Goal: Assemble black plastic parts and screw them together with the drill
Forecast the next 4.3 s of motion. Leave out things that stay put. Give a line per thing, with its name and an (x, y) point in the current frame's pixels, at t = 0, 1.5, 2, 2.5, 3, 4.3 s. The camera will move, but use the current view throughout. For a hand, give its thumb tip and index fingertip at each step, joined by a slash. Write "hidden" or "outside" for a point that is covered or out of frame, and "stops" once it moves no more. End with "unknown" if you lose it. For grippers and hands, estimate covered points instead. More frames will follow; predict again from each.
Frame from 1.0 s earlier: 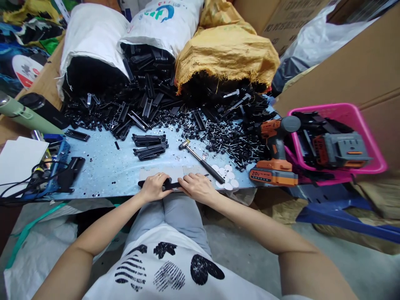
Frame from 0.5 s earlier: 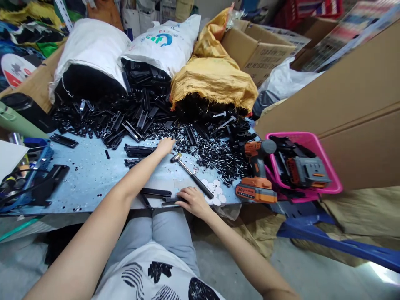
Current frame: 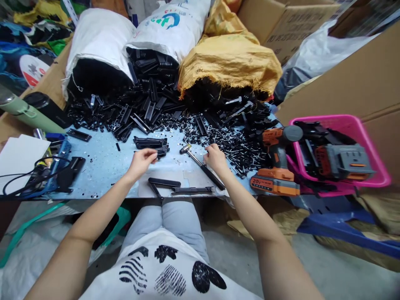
black plastic channel bar: (165, 182) (163, 187) (167, 240) (155, 169) (154, 156) (154, 156)
black plastic link arm: (194, 191) (183, 189) (188, 243) (159, 171) hidden hidden
black plastic channel bar: hidden hidden hidden hidden (186, 139) (171, 179)
short black plastic lever: hidden hidden hidden hidden (100, 131) (158, 172)
left hand: (159, 154)/(158, 153) (175, 196)/(173, 181) (151, 226)/(165, 227) (170, 174)/(169, 160) (107, 132)/(104, 132) (157, 175)/(160, 166)
right hand: (206, 154)/(203, 151) (184, 193)/(185, 183) (188, 223)/(181, 223) (183, 138)/(189, 130) (182, 144)/(183, 138) (164, 172)/(162, 160)

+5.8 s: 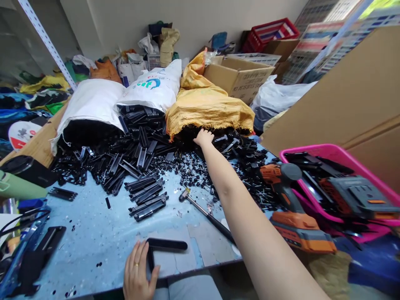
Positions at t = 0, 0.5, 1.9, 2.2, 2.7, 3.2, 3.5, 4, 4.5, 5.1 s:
black plastic channel bar: (167, 244) (165, 243) (151, 252) (148, 258) (149, 260) (164, 247) stops
short black plastic lever: (151, 259) (150, 260) hidden hidden hidden (150, 267) stops
black plastic link arm: hidden (199, 147) (186, 264) (182, 260) (182, 255) (198, 249) stops
left hand: (154, 261)/(148, 243) (156, 259)/(155, 243) (164, 256)/(167, 247) (178, 281)/(168, 249) (177, 276)/(169, 256) (178, 186)/(182, 186) (164, 199)/(165, 196) (136, 251)/(138, 252) (135, 252)/(141, 253) (138, 254)/(144, 254)
right hand: (194, 140)/(203, 130) (210, 157)/(212, 151) (191, 282)/(190, 267) (184, 275)/(186, 259) (185, 269)/(187, 255) (206, 209)/(203, 203) (203, 190)/(199, 186) (185, 240)/(184, 237) (185, 257)/(178, 254) (152, 263)/(146, 254)

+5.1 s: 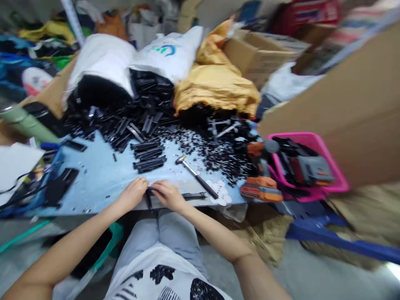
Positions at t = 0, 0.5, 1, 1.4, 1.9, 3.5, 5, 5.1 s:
black plastic channel bar: (159, 191) (147, 195) (147, 200) (152, 196) (159, 192) (166, 246) (146, 175) (146, 175)
black plastic link arm: (189, 197) (189, 197) (189, 197) (189, 197) (185, 194) (191, 250) hidden hidden
black plastic channel bar: hidden hidden hidden hidden hidden hidden (181, 152) (188, 165)
left hand: (142, 189)/(146, 191) (145, 189)/(147, 193) (154, 207)/(148, 217) (156, 203)/(152, 207) (172, 200)/(171, 188) (156, 236)/(158, 232) unknown
right hand: (153, 193)/(149, 188) (149, 193)/(148, 185) (146, 198)/(143, 189) (148, 198)/(145, 189) (178, 200)/(176, 188) (198, 243)/(191, 236) (180, 162)/(178, 156) (178, 169)/(179, 165)

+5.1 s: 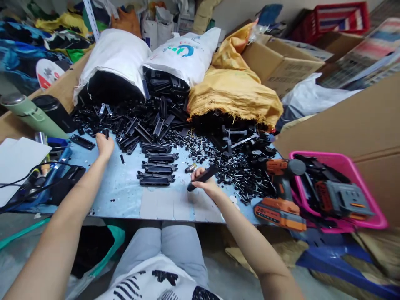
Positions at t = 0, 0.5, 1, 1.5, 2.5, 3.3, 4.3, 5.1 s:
black plastic channel bar: (203, 177) (182, 204) (184, 206) (173, 206) (160, 199) (157, 202) (173, 202) (173, 203)
short black plastic lever: (106, 133) (164, 197) (173, 200) (158, 202) hidden hidden (162, 210) (162, 210)
black plastic link arm: hidden hidden hidden hidden (186, 214) (184, 213) (198, 215) (203, 220)
left hand: (111, 136)/(111, 138) (163, 200)/(163, 192) (171, 207)/(174, 193) (160, 204)/(157, 190) (177, 208)/(177, 199) (178, 216)/(174, 197) (193, 161)/(195, 158) (189, 163)/(190, 164)
right hand: (192, 180)/(192, 175) (179, 202)/(174, 189) (180, 209)/(177, 188) (183, 181)/(178, 172) (186, 218)/(188, 213) (186, 215)/(190, 209) (197, 209)/(196, 203) (195, 197)/(194, 195)

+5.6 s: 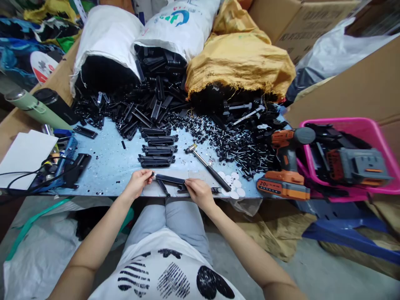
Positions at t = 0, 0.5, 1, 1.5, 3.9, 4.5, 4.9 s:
orange and grey cordless drill: (289, 161) (289, 161) (289, 161) (289, 161) (184, 126) (161, 120) (157, 134)
black plastic channel bar: (171, 179) (170, 179) (173, 180) (169, 190) hidden hidden hidden
black plastic link arm: (199, 191) (199, 191) (199, 191) (187, 195) hidden hidden hidden
left hand: (154, 172)/(154, 173) (159, 173)/(159, 175) (158, 176)/(155, 172) (175, 183)/(167, 189) (179, 156)/(170, 143) (178, 155)/(169, 143) (177, 163)/(166, 149)
right hand: (188, 185)/(185, 184) (187, 186)/(184, 183) (186, 191)/(187, 181) (191, 197)/(199, 193) (170, 133)/(172, 129) (153, 132)/(156, 130) (151, 145)/(153, 142)

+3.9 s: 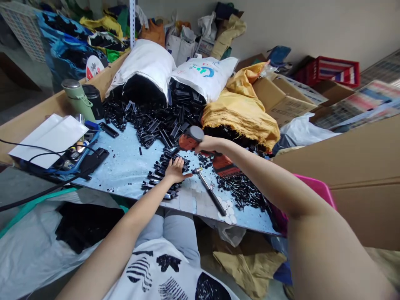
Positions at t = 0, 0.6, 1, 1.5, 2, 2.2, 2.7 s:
orange and grey cordless drill: (208, 152) (188, 140) (184, 151) (179, 159) (171, 170) (165, 174) (199, 165)
left hand: (192, 173)/(183, 160) (191, 173)/(183, 160) (190, 179)/(180, 165) (186, 195)/(176, 175) (185, 196)/(175, 176) (185, 196)/(176, 175) (173, 204)/(175, 181)
right hand: (196, 154)/(197, 151) (181, 148)/(183, 148) (179, 158)/(180, 156) (173, 167)/(175, 165) (165, 178)/(168, 174) (163, 185)/(164, 179) (187, 172)/(185, 168)

